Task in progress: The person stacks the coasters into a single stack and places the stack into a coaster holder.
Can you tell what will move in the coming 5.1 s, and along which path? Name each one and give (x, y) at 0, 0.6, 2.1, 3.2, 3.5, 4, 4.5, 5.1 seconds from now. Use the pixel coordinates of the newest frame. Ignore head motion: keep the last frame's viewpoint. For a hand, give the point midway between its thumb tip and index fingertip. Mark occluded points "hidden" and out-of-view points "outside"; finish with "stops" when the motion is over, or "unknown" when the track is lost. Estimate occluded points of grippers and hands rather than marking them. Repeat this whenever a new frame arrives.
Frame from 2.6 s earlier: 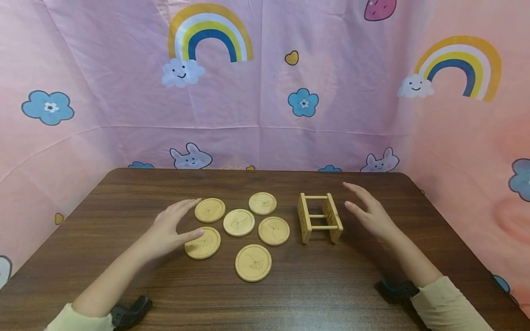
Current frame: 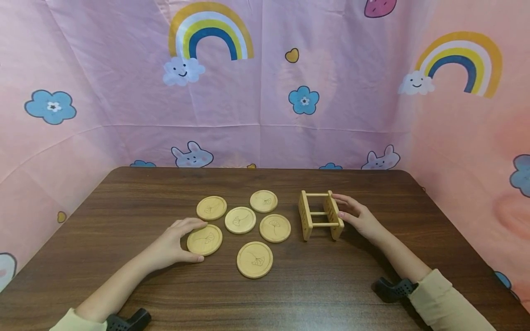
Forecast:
round wooden coaster: (205, 240) (204, 240) (225, 243) (243, 249) (248, 252) (253, 255) stops
left hand: (199, 240) (198, 240) (220, 243) (238, 251) (242, 253) (247, 256) stops

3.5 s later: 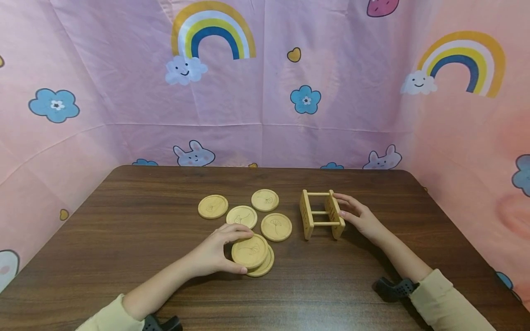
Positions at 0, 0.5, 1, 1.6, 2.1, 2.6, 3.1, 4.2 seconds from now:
left hand: (243, 252) (248, 255) (248, 256) (248, 257) (248, 252) (239, 237) (230, 227) (210, 206)

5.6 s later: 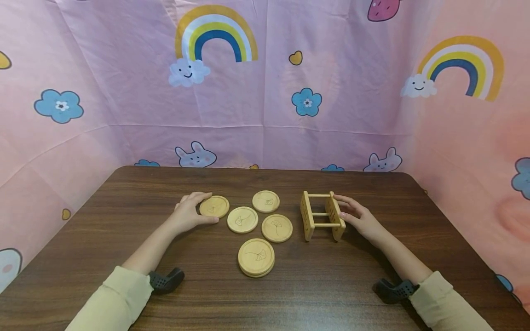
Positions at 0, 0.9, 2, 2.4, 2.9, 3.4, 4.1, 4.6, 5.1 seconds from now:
round wooden coaster: (214, 208) (214, 208) (214, 204) (218, 204) (225, 205) (236, 213) (248, 228) (252, 240) (255, 248)
left hand: (207, 206) (207, 206) (208, 203) (211, 203) (218, 205) (230, 213) (241, 229) (245, 239) (248, 247)

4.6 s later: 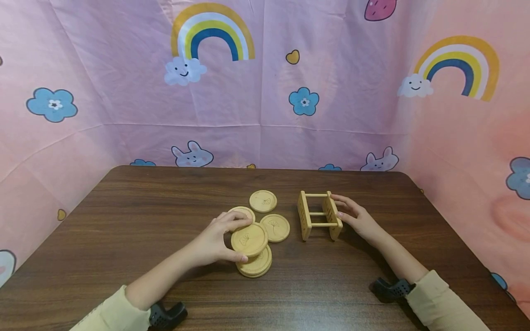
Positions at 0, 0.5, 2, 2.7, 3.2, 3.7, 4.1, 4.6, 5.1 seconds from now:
round wooden coaster: (249, 240) (252, 248) (252, 253) stops
left hand: (242, 239) (245, 247) (245, 254) (245, 253) (243, 242) (235, 225) (228, 219) stops

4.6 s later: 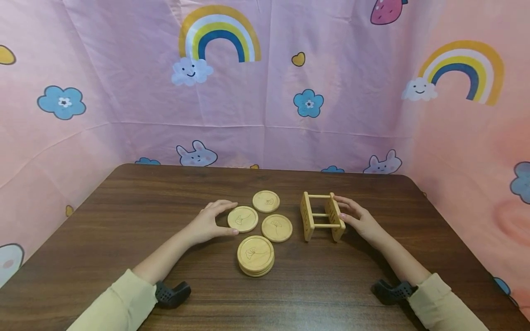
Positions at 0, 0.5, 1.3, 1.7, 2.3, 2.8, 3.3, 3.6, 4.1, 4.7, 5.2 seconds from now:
pale round wooden coaster: (243, 219) (243, 219) (243, 219) (242, 219) (242, 219) (242, 216) (247, 218) (250, 225) (252, 235) (253, 242) (254, 248)
left hand: (229, 217) (233, 216) (234, 219) (234, 219) (234, 218) (234, 214) (238, 217) (242, 224) (244, 235) unknown

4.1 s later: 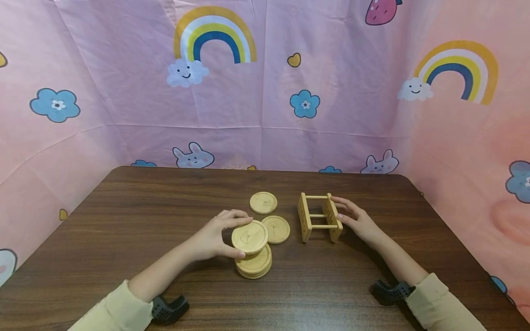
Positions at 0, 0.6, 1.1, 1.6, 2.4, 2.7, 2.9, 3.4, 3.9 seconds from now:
pale round wooden coaster: (249, 236) (251, 243) (252, 250) stops

